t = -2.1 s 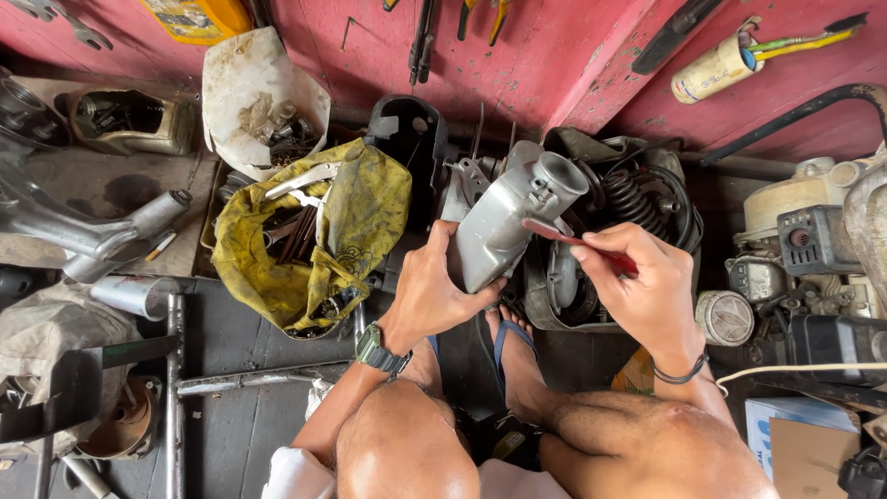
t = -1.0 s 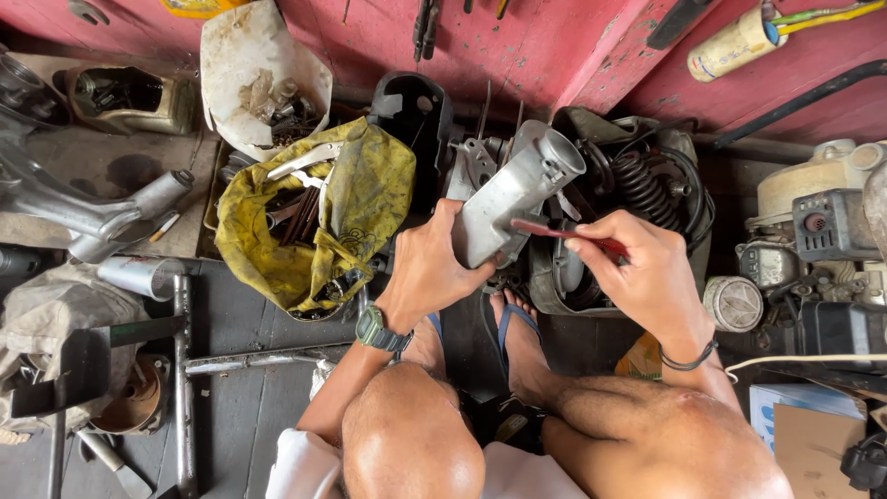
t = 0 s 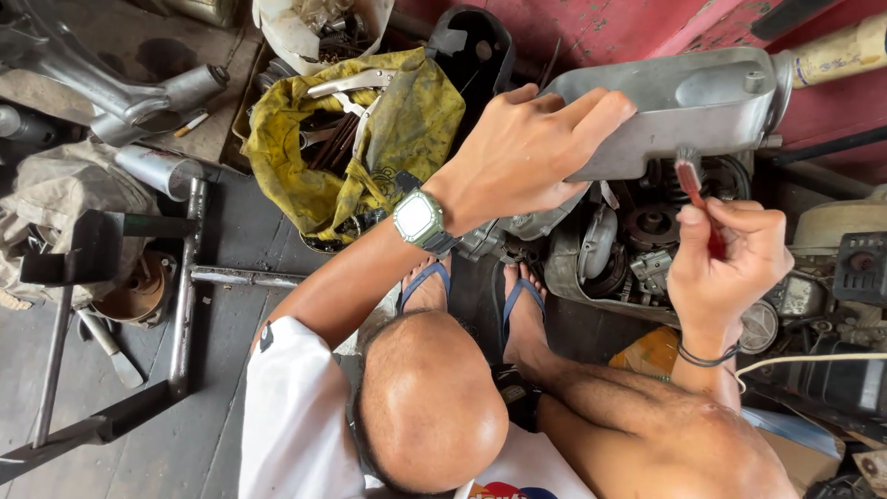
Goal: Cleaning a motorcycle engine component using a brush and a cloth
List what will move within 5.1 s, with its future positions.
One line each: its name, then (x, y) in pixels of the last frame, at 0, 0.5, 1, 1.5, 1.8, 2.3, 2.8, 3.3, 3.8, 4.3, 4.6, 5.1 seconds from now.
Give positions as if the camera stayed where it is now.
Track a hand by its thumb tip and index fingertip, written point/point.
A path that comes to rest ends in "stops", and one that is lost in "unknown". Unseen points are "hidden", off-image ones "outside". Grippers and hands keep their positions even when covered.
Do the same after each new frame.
silver metal carburetor air box: (665, 114) (668, 130) (627, 144) (617, 144) (609, 144) (594, 157) (613, 140) (657, 152) (663, 190) (678, 189) (674, 192) (661, 207)
red toothbrush: (703, 211) (680, 219) (667, 201) (651, 205) (648, 201) (656, 208) (717, 206) (754, 217) (736, 242) (734, 246) (721, 259) (720, 264)
left hand: (582, 163)/(612, 104) (600, 215)/(587, 127) (581, 225)/(560, 151) (568, 228)/(546, 158) (565, 229)/(545, 162) (553, 245)/(531, 171) (553, 248)/(530, 156) (599, 264)/(569, 172) (602, 284)/(582, 196) (610, 283)/(586, 197) (593, 276)/(583, 190) (578, 271)/(591, 192)
right hand: (690, 203)/(715, 215) (670, 221)/(692, 221) (670, 202)/(685, 202) (669, 217)/(682, 206) (671, 209)/(688, 206) (674, 218)/(695, 216) (744, 219)/(774, 220) (773, 226)/(809, 223) (747, 249)/(777, 246) (748, 258)/(782, 257) (734, 273)/(772, 268) (742, 280)/(764, 276)

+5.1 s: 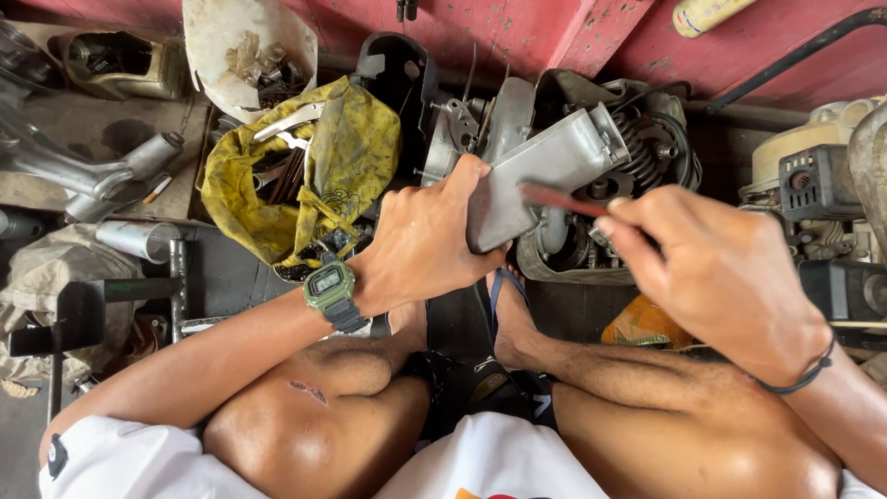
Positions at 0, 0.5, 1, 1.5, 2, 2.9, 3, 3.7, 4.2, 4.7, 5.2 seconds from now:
red toothbrush: (596, 211) (617, 175) (592, 191) (589, 201) (617, 187) (605, 207) (618, 193) (609, 210) (633, 192) (645, 180) (626, 186)
left hand: (492, 246)/(478, 174) (502, 248)/(474, 170) (506, 251)/(478, 181) (502, 251)/(476, 184) (502, 257)/(478, 186) stops
right hand: (617, 220)/(631, 212) (631, 187)/(646, 178) (608, 201)/(623, 192) (604, 212)/(619, 201) (628, 199)/(650, 185) (619, 213)/(637, 202) (629, 200)/(649, 186) (617, 219)/(638, 206) (640, 203)/(666, 193) (651, 185)/(676, 175) (635, 194)/(657, 182)

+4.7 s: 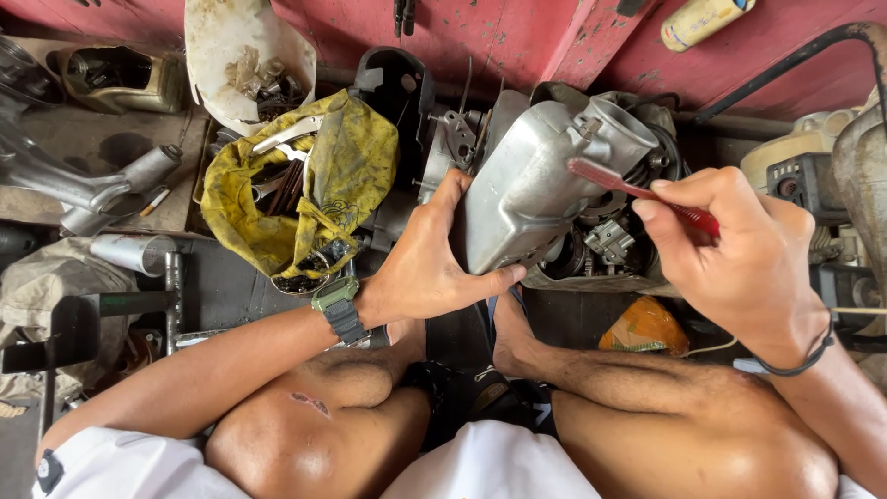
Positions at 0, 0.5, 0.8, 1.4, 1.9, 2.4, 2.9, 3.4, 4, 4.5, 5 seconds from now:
silver metal carburetor air box: (546, 180) (548, 184) (546, 185) (569, 221) (575, 236) (548, 250) (532, 257) (523, 259) (513, 251) (509, 244) (503, 238)
red toothbrush: (643, 194) (625, 201) (640, 196) (760, 179) (722, 200) (632, 234) (662, 240) (615, 250) (621, 230) (622, 235) (645, 226)
left hand: (509, 273)/(481, 201) (509, 274)/(480, 200) (510, 274)/(480, 197) (511, 287)/(486, 222) (502, 286)/(505, 208) (504, 290)/(545, 198) (494, 295)/(556, 227) (489, 296)/(561, 239) (501, 287)/(558, 230) (490, 290)/(560, 240) (485, 284)/(563, 233)
right hand: (649, 199)/(673, 190) (634, 208)/(655, 196) (650, 201)/(672, 193) (684, 210)/(739, 154) (620, 268)/(640, 188) (565, 292)/(576, 218) (673, 184)/(669, 234) (593, 198)/(637, 222) (613, 170)/(654, 193) (612, 174)/(660, 210) (655, 167)/(694, 204)

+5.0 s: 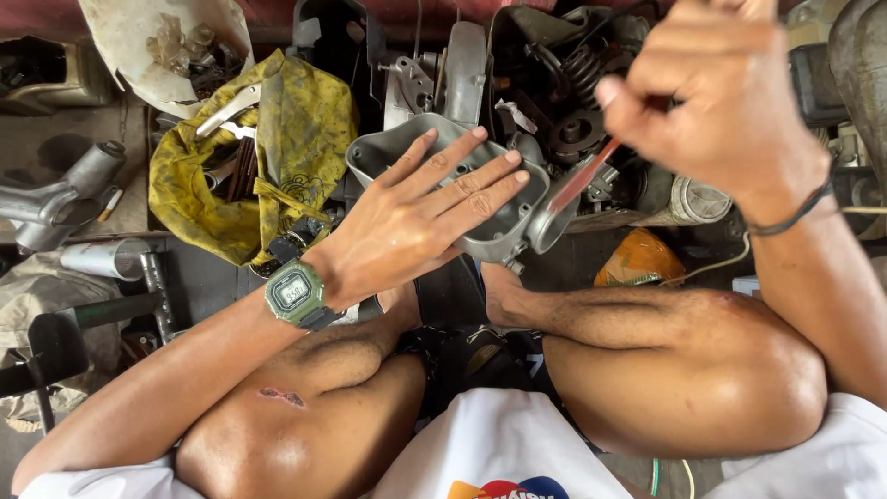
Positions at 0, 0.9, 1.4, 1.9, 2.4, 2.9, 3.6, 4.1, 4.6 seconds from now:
silver metal carburetor air box: (457, 189) (456, 188) (451, 186) (452, 184) (450, 187) (452, 179) (465, 177) (435, 126) (428, 134)
red toothbrush: (607, 150) (590, 157) (591, 151) (604, 151) (622, 123) (647, 125) (617, 137) (536, 135) (553, 117)
left hand: (450, 242)/(518, 172) (453, 229)/(519, 177) (462, 214)/(518, 176) (463, 203)/(525, 183) (461, 210)/(520, 182) (463, 202)/(524, 172) (456, 228)/(492, 128) (446, 188)/(425, 136) (438, 190)/(420, 144)
right hand: (610, 79)/(657, 115) (578, 90)/(632, 131) (579, 94)/(618, 136) (597, 95)/(636, 124) (618, 68)/(663, 98) (631, 66)/(651, 117) (609, 56)/(664, 109) (548, 152)/(546, 141) (564, 123)/(565, 111)

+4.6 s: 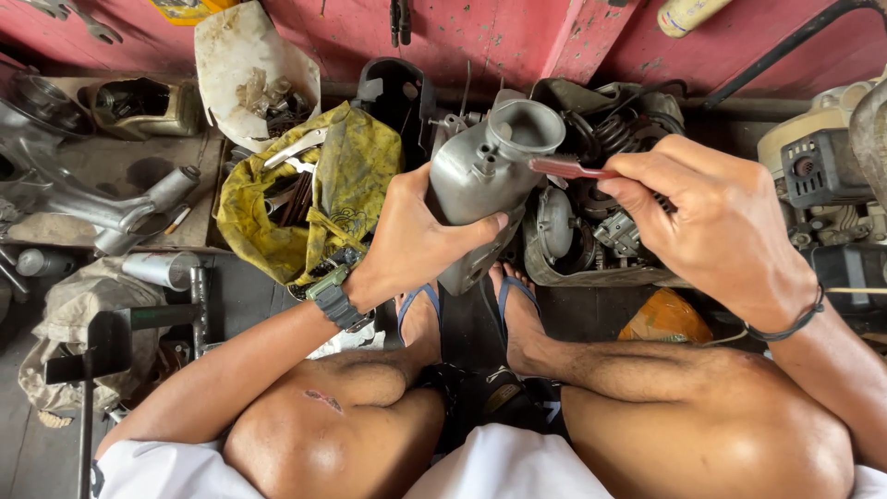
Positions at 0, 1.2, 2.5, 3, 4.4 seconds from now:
silver metal carburetor air box: (488, 177) (497, 222) (520, 224) (511, 226) (516, 241)
red toothbrush: (601, 173) (573, 197) (643, 180) (589, 226) (631, 186)
left hand: (492, 226)/(479, 185) (500, 233)/(496, 172) (509, 259)/(521, 190) (511, 274)/(533, 173) (517, 262)/(535, 190)
right hand: (611, 179)/(613, 169) (585, 204)/(585, 192) (612, 195)/(612, 167) (566, 252)/(565, 197) (593, 206)/(636, 186)

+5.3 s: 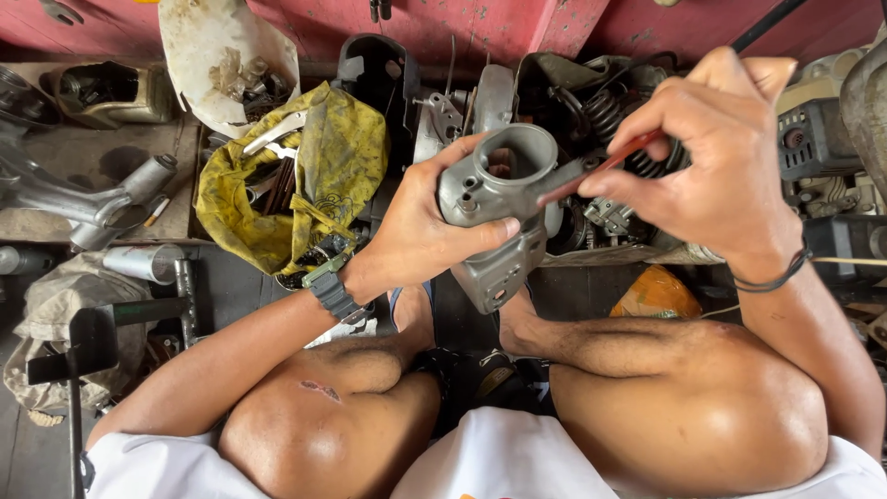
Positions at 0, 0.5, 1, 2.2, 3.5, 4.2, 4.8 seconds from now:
silver metal carburetor air box: (499, 211) (501, 197) (493, 161) (479, 148) (474, 153) (491, 196) (495, 223)
red toothbrush: (617, 158) (600, 158) (628, 128) (608, 140) (604, 139) (615, 139) (596, 195)
left hand: (507, 231)/(508, 143) (512, 222)/(506, 123) (516, 193)/(480, 93) (512, 178)/(460, 84) (499, 186)/(460, 91) (501, 214)/(490, 118) (496, 231)/(500, 132)
right hand: (572, 183)/(618, 157) (546, 184)/(596, 155) (542, 140)/(620, 135) (546, 138)/(601, 141) (550, 142)/(590, 144) (582, 148)/(612, 139) (570, 200)/(601, 188)

